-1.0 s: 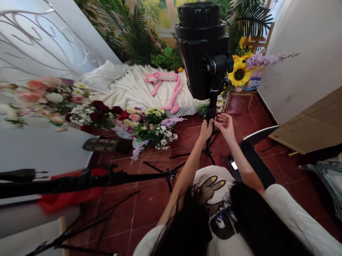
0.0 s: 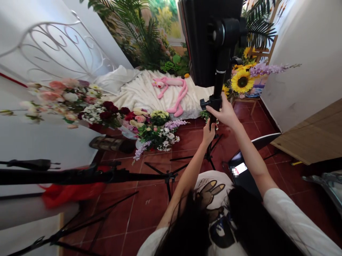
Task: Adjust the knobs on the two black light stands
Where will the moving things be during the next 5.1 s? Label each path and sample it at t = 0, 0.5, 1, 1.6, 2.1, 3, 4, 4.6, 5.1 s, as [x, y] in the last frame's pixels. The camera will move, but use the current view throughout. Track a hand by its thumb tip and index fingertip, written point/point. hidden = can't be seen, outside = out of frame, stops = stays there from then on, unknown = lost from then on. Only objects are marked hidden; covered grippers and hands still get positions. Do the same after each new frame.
black light stand with cylindrical LED lamp: [216, 102] [215, 106] [215, 106] [214, 106] [214, 106] [215, 108] [211, 117] stops
black light stand with round reflector lamp: [104, 176] [104, 176] [104, 176] [104, 176] [104, 176] [104, 176] [12, 193] [51, 182] [56, 182]
left hand: [214, 121]/[216, 124] [214, 122]/[216, 126] [215, 122]/[217, 125] [214, 122]/[216, 125] [214, 121]/[217, 124] [209, 132]/[210, 129] unknown
right hand: [205, 107]/[212, 100] [216, 140]/[222, 139] [216, 130]/[219, 141] [215, 139]/[220, 140] [213, 136]/[217, 142] [208, 143]/[213, 152] [58, 172]/[99, 168] [79, 180]/[98, 166] [68, 167]/[98, 160]

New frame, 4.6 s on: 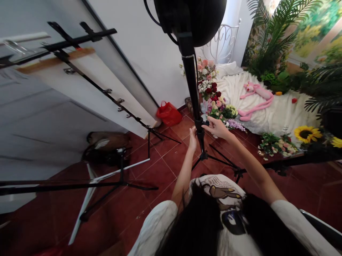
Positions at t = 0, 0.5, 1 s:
right hand: [201, 126]/[210, 126] [204, 117]/[211, 122] [201, 125]/[210, 129]

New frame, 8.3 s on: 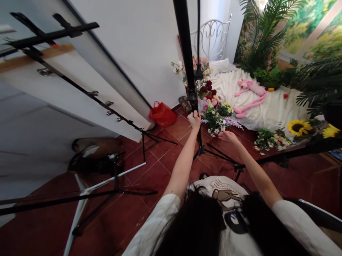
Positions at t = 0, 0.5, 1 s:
black light stand with cylindrical LED lamp: [302, 151] [302, 151] [306, 145]
left hand: [193, 107]/[199, 117] [197, 122]/[195, 124] [302, 145]/[300, 152]
right hand: [221, 129]/[221, 135] [261, 155]/[258, 158] [281, 164]/[280, 167]

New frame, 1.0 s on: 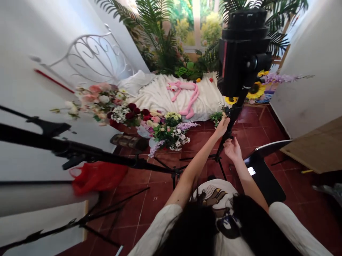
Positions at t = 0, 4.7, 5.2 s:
black light stand with cylindrical LED lamp: [235, 112] [232, 121] [232, 124]
right hand: [231, 137]/[231, 141] [230, 134]/[232, 144] [215, 148]/[222, 155]

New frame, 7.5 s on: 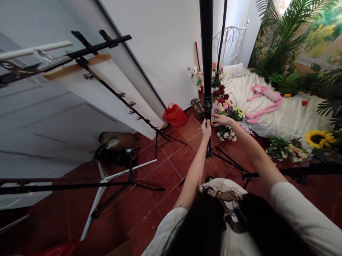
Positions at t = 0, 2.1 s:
black light stand with round reflector lamp: [208, 105] [209, 113]

